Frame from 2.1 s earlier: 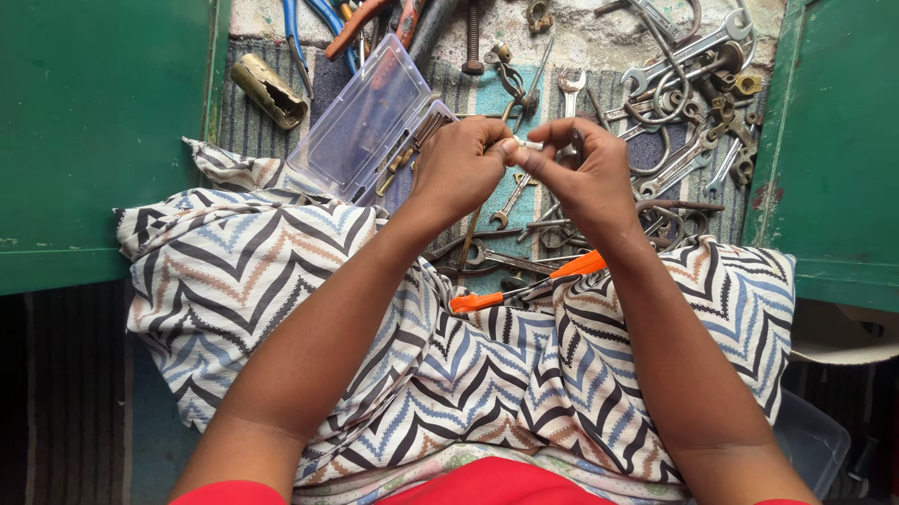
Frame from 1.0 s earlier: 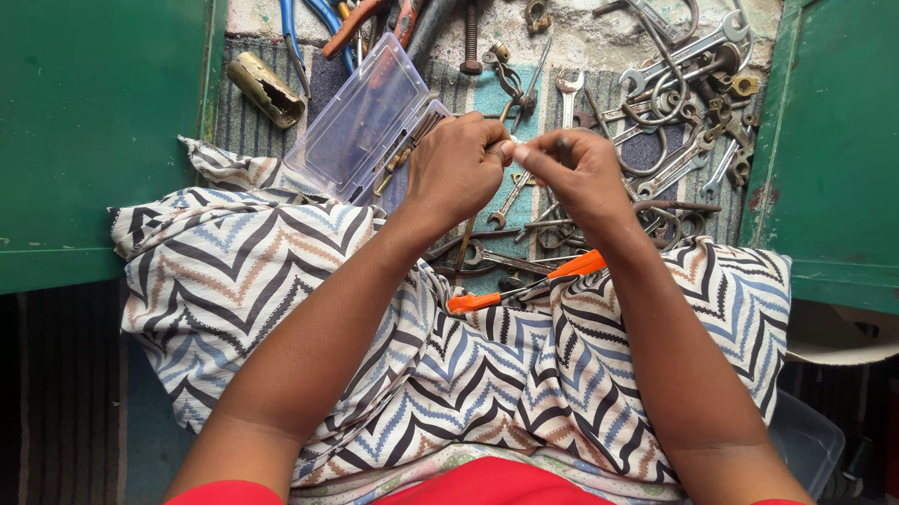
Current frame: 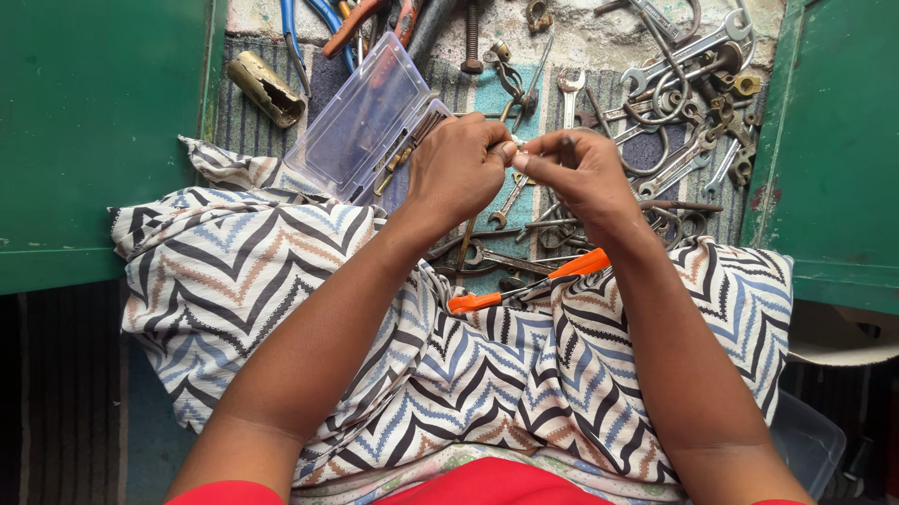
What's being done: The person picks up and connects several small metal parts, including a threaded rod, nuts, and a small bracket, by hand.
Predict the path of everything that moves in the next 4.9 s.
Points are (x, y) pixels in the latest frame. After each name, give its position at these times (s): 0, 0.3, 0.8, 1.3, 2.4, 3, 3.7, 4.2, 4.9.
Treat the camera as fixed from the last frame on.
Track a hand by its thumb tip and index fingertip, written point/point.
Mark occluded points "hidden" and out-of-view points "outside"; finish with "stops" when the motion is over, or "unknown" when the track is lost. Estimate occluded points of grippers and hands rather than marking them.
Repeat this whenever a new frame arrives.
dark slim metal rod: (567, 149) (570, 146) (568, 147) (557, 154) (547, 157) (554, 165) hidden hidden hidden
small metal hex nut fitting: (515, 149) (524, 155) (519, 157) (516, 160) (512, 163) (500, 156) (492, 149) stops
left hand: (511, 146)/(506, 153) (511, 151)/(506, 155) (512, 153)/(507, 157) (506, 154)/(503, 162) (509, 158)/(501, 166) (493, 149)/(484, 155) (488, 147)/(480, 144) stops
right hand: (528, 168)/(528, 154) (524, 163)/(527, 150) (526, 162)/(526, 154) (524, 160)/(520, 177) (520, 155)/(520, 177) (513, 176)/(508, 156) (494, 211)/(504, 145) (499, 221)/(509, 203) (496, 202)/(512, 148)

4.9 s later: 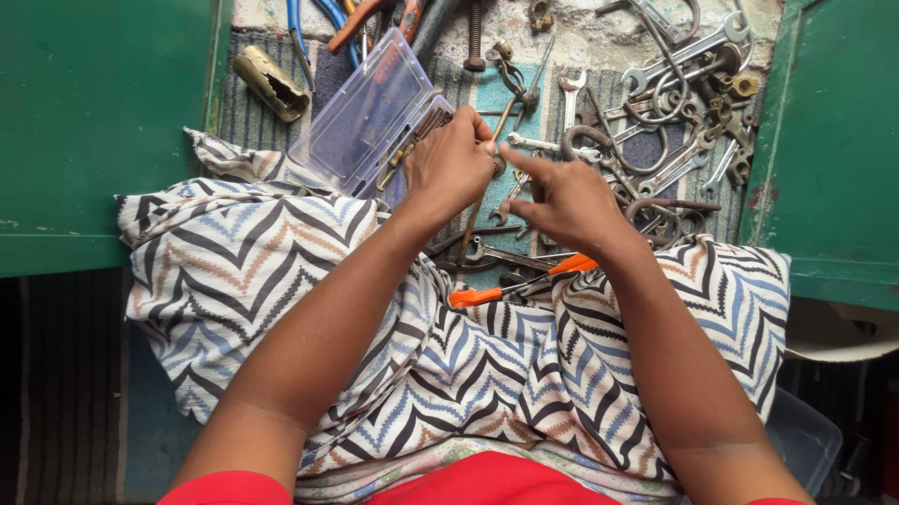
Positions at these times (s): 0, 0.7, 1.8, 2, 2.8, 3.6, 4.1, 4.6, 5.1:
dark slim metal rod: hidden hidden (555, 163) (556, 167) (553, 168) (573, 159) (585, 154) (598, 145) (603, 145)
small metal hex nut fitting: (496, 153) (496, 156) (504, 163) (512, 168) (504, 159) (494, 207) (550, 154) (564, 146) (568, 146)
left hand: (489, 147)/(482, 144) (489, 147)/(479, 144) (498, 147)/(511, 157) (497, 159)/(510, 136) (508, 134)/(512, 129) (445, 149)/(463, 138) (443, 138)/(449, 134) (448, 137)/(454, 136) (453, 144)/(446, 139)
right hand: (499, 201)/(516, 147) (510, 189)/(520, 162) (529, 176)/(520, 155) (527, 171)/(526, 164) (519, 186)/(511, 154) (493, 224)/(497, 206) (551, 163)/(548, 153) (567, 146)/(563, 142) (571, 143)/(568, 139)

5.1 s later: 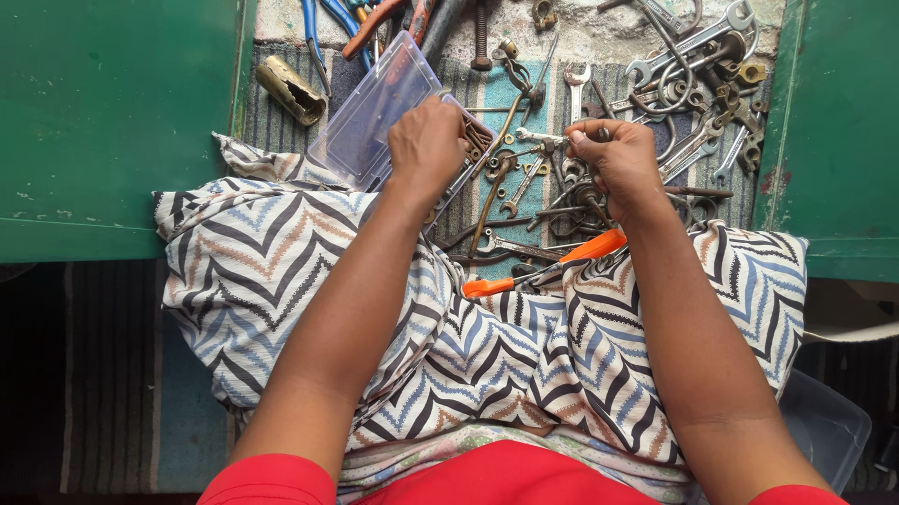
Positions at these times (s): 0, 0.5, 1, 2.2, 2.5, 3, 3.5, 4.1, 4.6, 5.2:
dark slim metal rod: (603, 136) (600, 136) (606, 134) (587, 164) (582, 171) (585, 170) (598, 144) (581, 168) (591, 146) (606, 143)
small metal hex nut fitting: (569, 139) (566, 139) (571, 136) (563, 143) (541, 141) (536, 138) (533, 143) (534, 137) (541, 137) (547, 137)
left hand: (459, 144)/(452, 139) (449, 132)/(451, 135) (457, 137)/(470, 143) (536, 167)/(527, 142) (528, 145)/(524, 138) (520, 140)/(514, 140) (517, 141)/(511, 143) (520, 137)/(514, 138) (527, 128)/(512, 136) (532, 153)/(526, 129)
right hand: (572, 136)/(568, 132) (570, 135)/(567, 132) (576, 134)/(571, 129) (577, 133)/(571, 141) (575, 122)/(561, 151) (576, 126)/(560, 157) (564, 148)/(560, 140) (571, 129)/(565, 157) (568, 130)/(563, 150) (570, 135)/(568, 135)

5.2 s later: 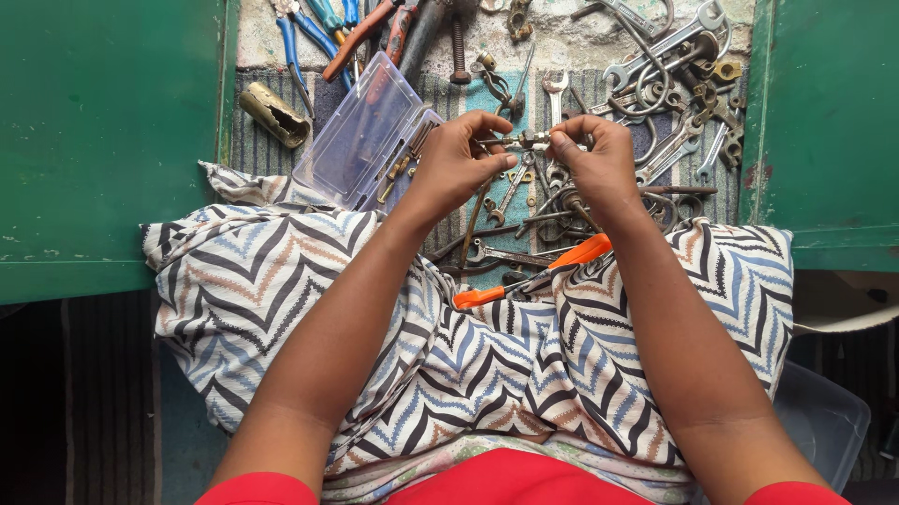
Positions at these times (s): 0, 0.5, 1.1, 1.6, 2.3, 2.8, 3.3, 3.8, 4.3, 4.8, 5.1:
left hand: (513, 157)/(507, 134) (514, 148)/(503, 133) (516, 152)/(509, 130) (516, 148)/(501, 138) (514, 151)/(507, 142) (517, 155)/(507, 139) (517, 152)/(508, 142) (512, 153)/(506, 147) (515, 153)/(508, 146) (511, 156)/(507, 145) (505, 136)/(502, 144)

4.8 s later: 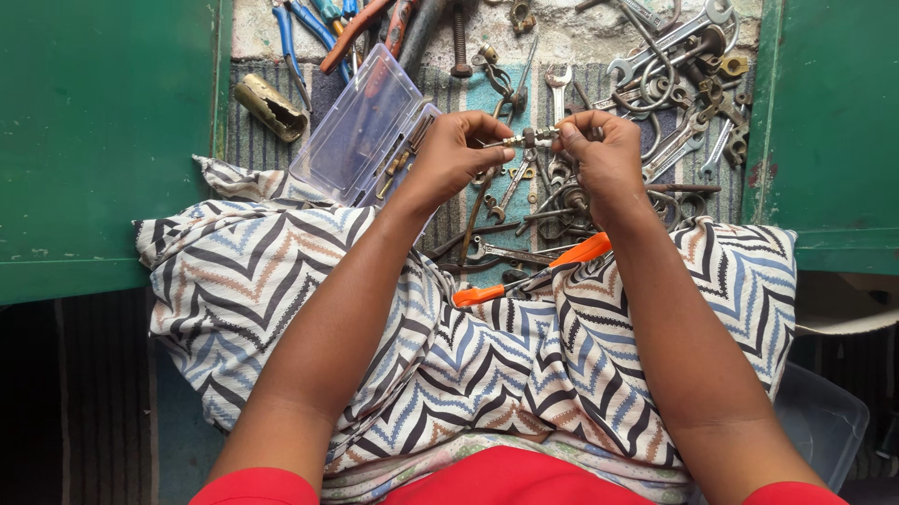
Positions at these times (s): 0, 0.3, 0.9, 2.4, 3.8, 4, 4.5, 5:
dark slim metal rod: (596, 137) (596, 137) (595, 137) (571, 173) (540, 150) (538, 154) (533, 159) (529, 151)
small metal hex nut fitting: (530, 137) (530, 137) (531, 138) (530, 147) (531, 140) (510, 141) (511, 151) (505, 139)
left hand: (514, 151)/(510, 140) (508, 130)/(504, 139) (513, 135)/(505, 139) (515, 150)/(511, 139) (495, 141)/(505, 134) (489, 139)/(491, 127) (497, 157)/(500, 146) (495, 137)/(499, 129)
right hand: (561, 125)/(557, 124) (561, 126)/(558, 126) (558, 126)/(554, 128) (553, 141)/(554, 171) (538, 145)/(527, 124) (531, 155)/(526, 141) (533, 165)/(526, 151) (520, 153)/(522, 148)

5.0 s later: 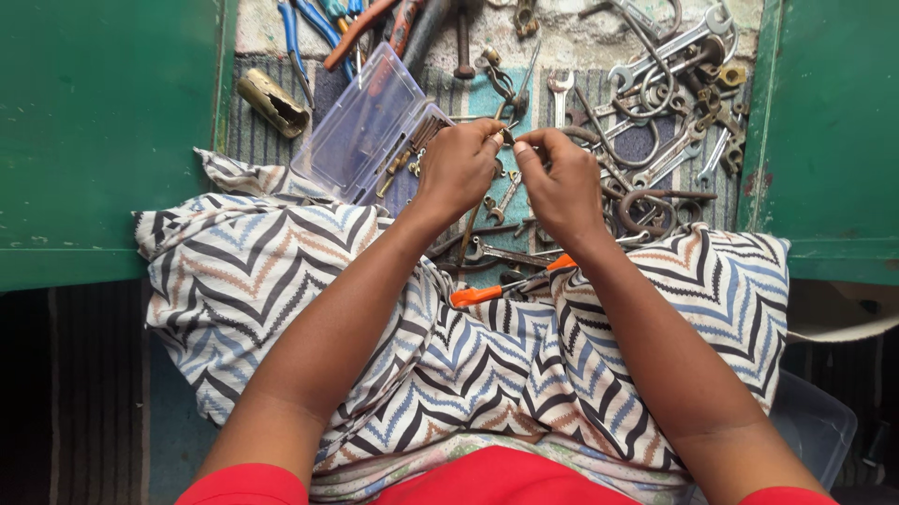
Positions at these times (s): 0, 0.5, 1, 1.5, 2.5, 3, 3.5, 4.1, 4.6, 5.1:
dark slim metal rod: (531, 150) (534, 156) (572, 155) (549, 174) (504, 212) stops
thin brass threaded rod: (499, 136) (511, 141) (548, 210) (506, 129) (508, 145) (510, 143) (512, 148) (513, 157) hidden hidden
small metal hex nut fitting: (507, 137) (534, 140) hidden hidden (522, 146) (520, 144) (522, 151) (522, 160) (521, 153) (520, 148)
left hand: (498, 135)/(502, 126) (522, 150)/(540, 120) (540, 211)/(542, 180) (507, 131)/(494, 120) (523, 154)/(511, 135) (508, 148)/(503, 153) (503, 154)/(504, 156) (506, 157)/(506, 148) stops
right hand: (522, 151)/(524, 147) (536, 136)/(522, 150) (605, 81)/(574, 88) (545, 138)/(540, 124) (539, 134)/(529, 157) (544, 154)/(540, 131) (535, 136)/(524, 161) (529, 161)/(524, 148) (532, 146)/(523, 157) (536, 163)/(531, 141)

